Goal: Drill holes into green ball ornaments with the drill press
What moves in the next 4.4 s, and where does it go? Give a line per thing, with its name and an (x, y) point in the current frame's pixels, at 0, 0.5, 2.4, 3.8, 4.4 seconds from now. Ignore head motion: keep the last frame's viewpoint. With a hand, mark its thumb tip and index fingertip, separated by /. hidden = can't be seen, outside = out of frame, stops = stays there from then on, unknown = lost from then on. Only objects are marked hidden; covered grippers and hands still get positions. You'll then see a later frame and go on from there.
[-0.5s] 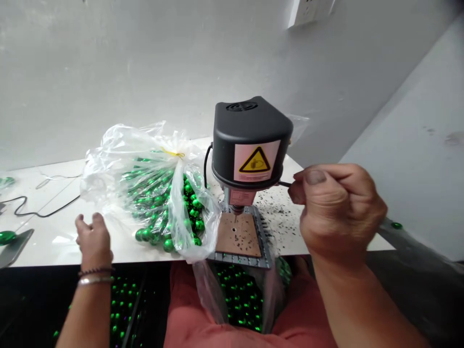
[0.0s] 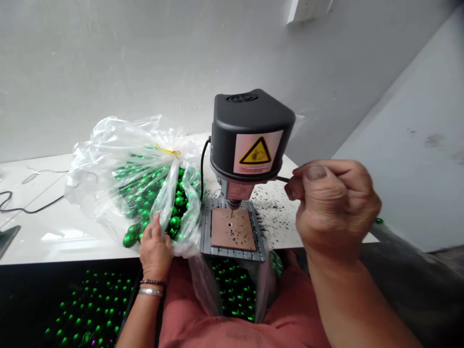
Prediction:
drill press lever with red knob: (319, 189) (314, 192) (345, 204) (329, 217) (331, 216)
left hand: (164, 231)/(156, 212) (172, 231)/(166, 210) (232, 223)/(223, 215) (235, 229)/(231, 221) (236, 228)/(231, 223)
right hand: (311, 169)/(298, 177) (308, 177)/(297, 182) (311, 188)/(304, 193) (291, 203)/(288, 190) (296, 198)/(290, 185)

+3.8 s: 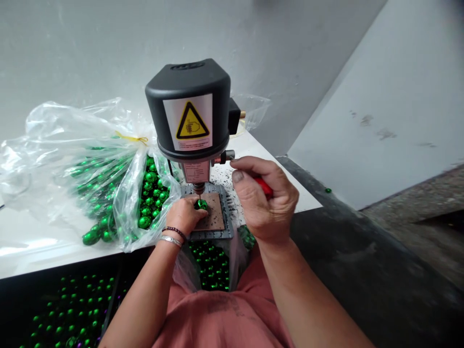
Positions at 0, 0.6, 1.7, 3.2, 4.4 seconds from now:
drill press lever with red knob: (264, 187) (267, 185) (274, 130) (269, 178) (253, 199)
green ball ornament: (202, 205) (201, 206) (190, 209) (201, 205) (201, 206)
left hand: (204, 212)/(201, 206) (205, 212)/(202, 207) (196, 211)/(191, 200) (207, 210)/(205, 202) (207, 211)/(202, 201)
right hand: (235, 178)/(231, 165) (240, 172)/(234, 160) (248, 113)/(243, 131) (242, 163)/(232, 153) (243, 186)/(233, 179)

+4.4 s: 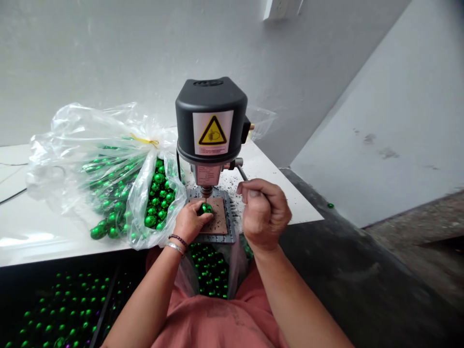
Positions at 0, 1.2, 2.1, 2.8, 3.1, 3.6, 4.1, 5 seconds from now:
drill press lever with red knob: (261, 203) (274, 160) (289, 164) (288, 166) (288, 167) (289, 167) (280, 185) (267, 200)
green ball ornament: hidden hidden (200, 216) (193, 215) (197, 208) (204, 208) stops
left hand: (211, 214)/(207, 204) (178, 203)/(178, 190) (202, 220)/(200, 208) (194, 221)/(196, 206) (201, 211)/(200, 206) (207, 212)/(205, 202) (211, 214)/(208, 209) (210, 215)/(207, 208)
right hand: (252, 190)/(244, 183) (265, 138)/(255, 152) (268, 144)/(257, 156) (268, 146)/(256, 159) (267, 147)/(257, 159) (271, 149)/(258, 159) (258, 172)/(250, 170) (248, 192)/(244, 186)

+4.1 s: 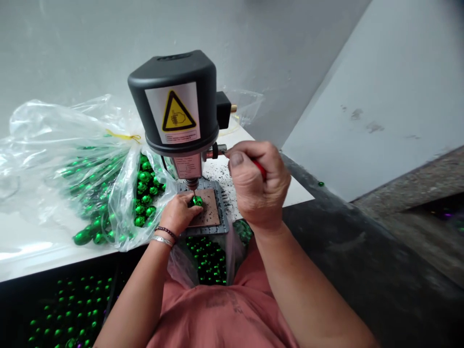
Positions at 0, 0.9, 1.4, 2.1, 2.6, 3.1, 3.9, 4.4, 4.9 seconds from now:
drill press lever with red knob: (260, 170) (250, 188) (253, 137) (256, 145) (264, 147) (264, 148) (264, 153) (252, 184) (262, 136)
green ball ornament: (196, 201) (196, 202) (189, 207) (178, 213) (185, 215) (184, 203) (197, 202) (197, 202) (194, 203)
left hand: (201, 207)/(199, 202) (200, 208)/(197, 202) (196, 212)/(193, 210) (185, 215)/(184, 204) (179, 202)/(185, 201) (190, 206)/(188, 200) (202, 206)/(198, 193) (201, 207)/(198, 194) (198, 209)/(194, 199)
right hand: (235, 158)/(227, 157) (231, 181)/(226, 175) (236, 116)/(224, 116) (238, 123)/(231, 134) (237, 128)/(228, 138) (237, 130)/(229, 140) (237, 140)/(227, 143) (230, 173)/(225, 160) (235, 126)/(222, 124)

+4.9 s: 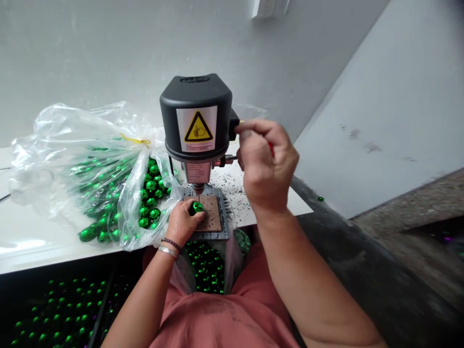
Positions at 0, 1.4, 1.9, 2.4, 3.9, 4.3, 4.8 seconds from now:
drill press lever with red knob: (270, 151) (267, 151) (263, 155) (269, 157) (270, 162) (268, 170) (258, 191)
green ball ornament: hidden hidden (147, 196) hidden (197, 206) stops
right hand: (247, 141)/(235, 138) (245, 134)/(239, 145) (244, 138)/(239, 148) (246, 141)/(240, 151) (249, 149)/(242, 155) (246, 158)/(239, 160) (238, 180)/(234, 168)

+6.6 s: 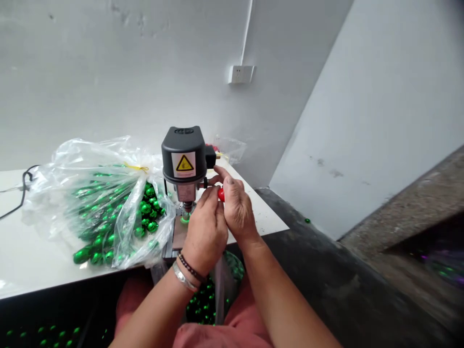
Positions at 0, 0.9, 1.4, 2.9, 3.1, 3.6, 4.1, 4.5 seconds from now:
drill press lever with red knob: (221, 194) (227, 197) (227, 197) (220, 153) stops
left hand: (219, 207)/(225, 186) (230, 203)/(229, 187) (230, 203)/(229, 188) (223, 278)/(235, 270) (204, 336)/(215, 332) (185, 332)/(195, 317) (184, 327)/(192, 316) (183, 324)/(189, 314)
right hand: (229, 181)/(214, 168) (219, 149)/(213, 164) (213, 158)/(214, 154) (202, 223)/(203, 218) (190, 229)/(197, 213) (177, 239)/(182, 229) (186, 214)/(186, 213) (188, 224)/(189, 224)

